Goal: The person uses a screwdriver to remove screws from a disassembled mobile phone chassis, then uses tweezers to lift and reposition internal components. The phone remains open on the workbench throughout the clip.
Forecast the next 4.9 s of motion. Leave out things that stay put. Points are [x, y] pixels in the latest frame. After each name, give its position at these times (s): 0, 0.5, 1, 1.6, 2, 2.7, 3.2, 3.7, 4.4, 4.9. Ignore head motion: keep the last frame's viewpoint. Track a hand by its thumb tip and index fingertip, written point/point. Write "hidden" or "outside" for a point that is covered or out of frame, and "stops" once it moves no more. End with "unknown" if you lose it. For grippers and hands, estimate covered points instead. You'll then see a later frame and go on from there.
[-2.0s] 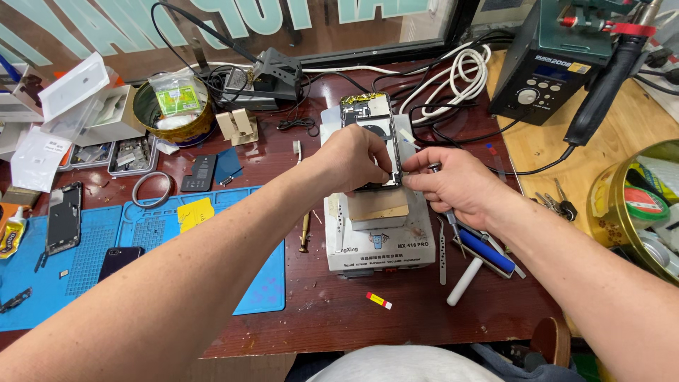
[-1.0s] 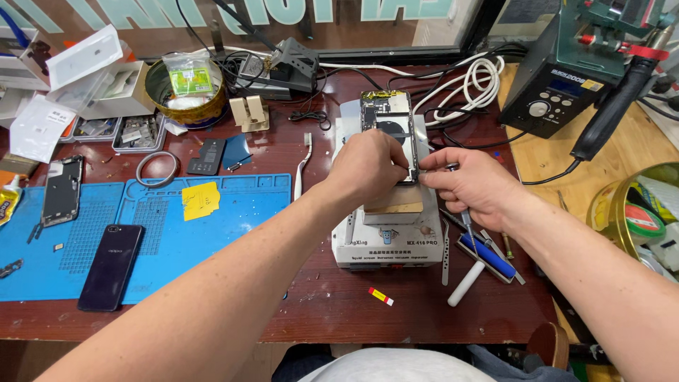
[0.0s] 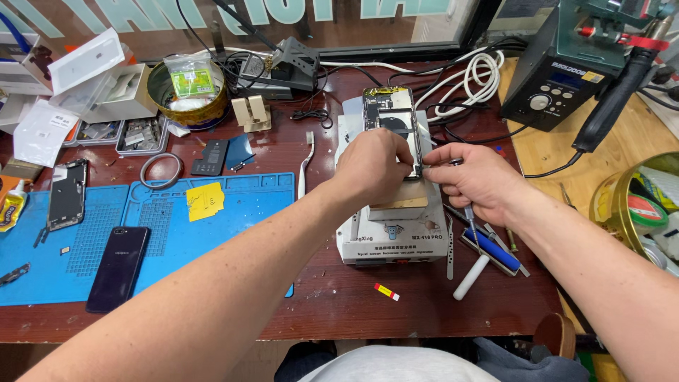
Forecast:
silver precision screwdriver: [469, 212] [471, 212] [446, 160] hidden hidden [478, 188] [475, 187] [471, 193] hidden hidden
left hand: [404, 170]/[408, 164] [406, 171]/[408, 163] [404, 172]/[406, 163] [375, 170]/[385, 144] [402, 178]/[397, 160] [396, 174]/[402, 166] [396, 172]/[403, 165] [397, 174]/[402, 166] [386, 180]/[387, 156] [389, 185]/[392, 163]
right hand: [426, 173]/[424, 163] [428, 172]/[424, 165] [416, 173]/[417, 164] [415, 171]/[415, 163] [413, 172]/[411, 163] [424, 161]/[419, 155] [421, 157]/[420, 153] [414, 165]/[422, 155] [412, 170]/[405, 162] [411, 172]/[406, 166]

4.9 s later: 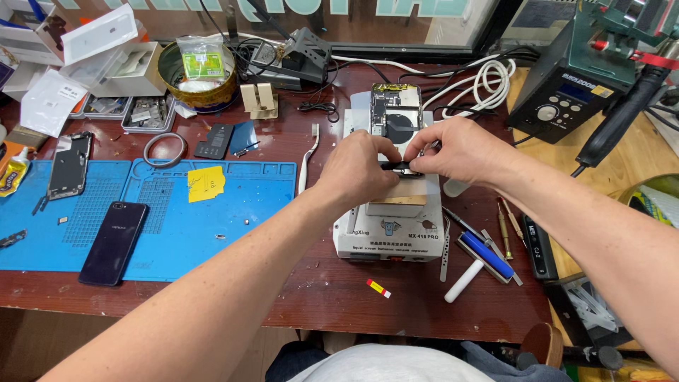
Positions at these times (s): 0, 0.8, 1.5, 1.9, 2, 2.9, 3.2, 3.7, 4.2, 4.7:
silver precision screwdriver: hidden [471, 180] [463, 157] [441, 137] [440, 137] [473, 183] [472, 185] [460, 170] [325, 205] [308, 233]
small black speaker module: [400, 166] [406, 154] [407, 115] [400, 154] [399, 156] [406, 158] [404, 152] [395, 127] [218, 226] [181, 247]
left hand: [390, 180]/[395, 159] [384, 173]/[383, 149] [403, 115]/[403, 119] [381, 147]/[381, 140] [379, 153]/[379, 144] [387, 170]/[381, 149] [378, 167]/[377, 148] [395, 146]/[383, 143] [218, 226]/[221, 233] [181, 248]/[181, 255]
right hand: [413, 169]/[408, 163] [414, 162]/[416, 157] [412, 119]/[412, 114] [408, 154]/[408, 150] [408, 155]/[409, 151] [409, 155]/[409, 156] [414, 149]/[414, 149] [407, 122]/[405, 129] [296, 165]/[286, 158] [294, 221]/[293, 201]

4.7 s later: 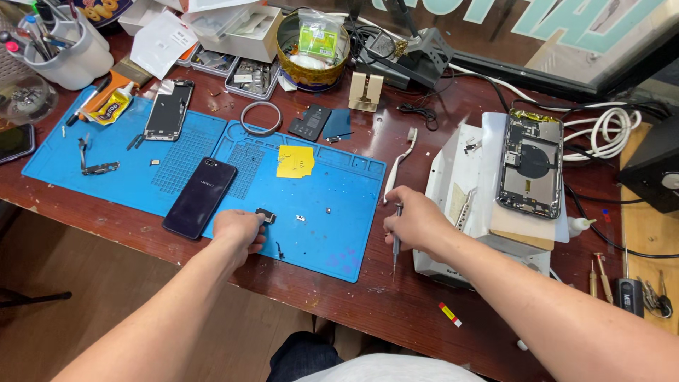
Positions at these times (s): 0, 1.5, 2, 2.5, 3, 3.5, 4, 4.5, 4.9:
silver precision screwdriver: [397, 239] [403, 252] stops
narrow black vibration motor: [337, 138] [330, 132] [315, 132] [370, 124] [533, 137] [534, 185] [515, 194] [516, 194] [518, 198]
left hand: [263, 216]/[260, 222] [330, 136]/[328, 131] [321, 123]/[317, 128] [369, 122]/[370, 121] [545, 172]/[550, 141] [512, 170]/[507, 158] [495, 189]/[491, 178] stops
right hand: [389, 224]/[387, 202] [377, 193]/[382, 172] [437, 222]/[433, 210] [514, 202]/[511, 191] [563, 184]/[556, 159] [551, 197]/[546, 183] [531, 204]/[531, 193] [534, 204]/[534, 193] [538, 206]/[532, 194]

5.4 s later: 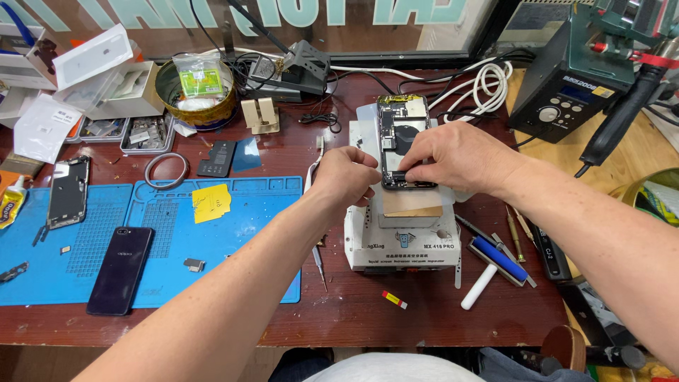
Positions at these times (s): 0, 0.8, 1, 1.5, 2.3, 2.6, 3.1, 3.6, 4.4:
left hand: [379, 177]/[374, 169] [395, 181]/[375, 170] [397, 184]/[374, 169] [392, 184]/[370, 168] [393, 185]/[379, 188] [390, 188]/[380, 187] [383, 194]/[382, 190] [387, 188]/[381, 189] [395, 174]/[376, 182]

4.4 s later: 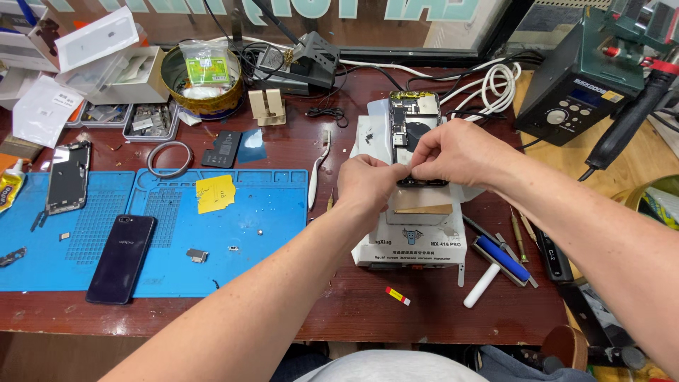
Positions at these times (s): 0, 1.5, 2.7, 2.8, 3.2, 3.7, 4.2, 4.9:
narrow black vibration motor: [410, 174] [426, 176] [430, 172] stops
curved metal tweezers: [462, 262] [462, 262] [455, 259] [458, 263] [488, 221] [460, 174] [442, 181] [439, 183]
left hand: [406, 169]/[386, 177] [405, 170]/[385, 176] [369, 150]/[367, 152] [383, 147]/[381, 145] [405, 164]/[403, 157] [402, 171]/[402, 166] [400, 164]/[402, 165] [403, 156]/[397, 158]
right hand: [416, 176]/[418, 171] [434, 186]/[429, 175] [462, 249]/[471, 246] [461, 252]/[469, 251] [488, 220]/[496, 209] [458, 178]/[455, 166] [448, 187]/[445, 174] [442, 190]/[440, 173]

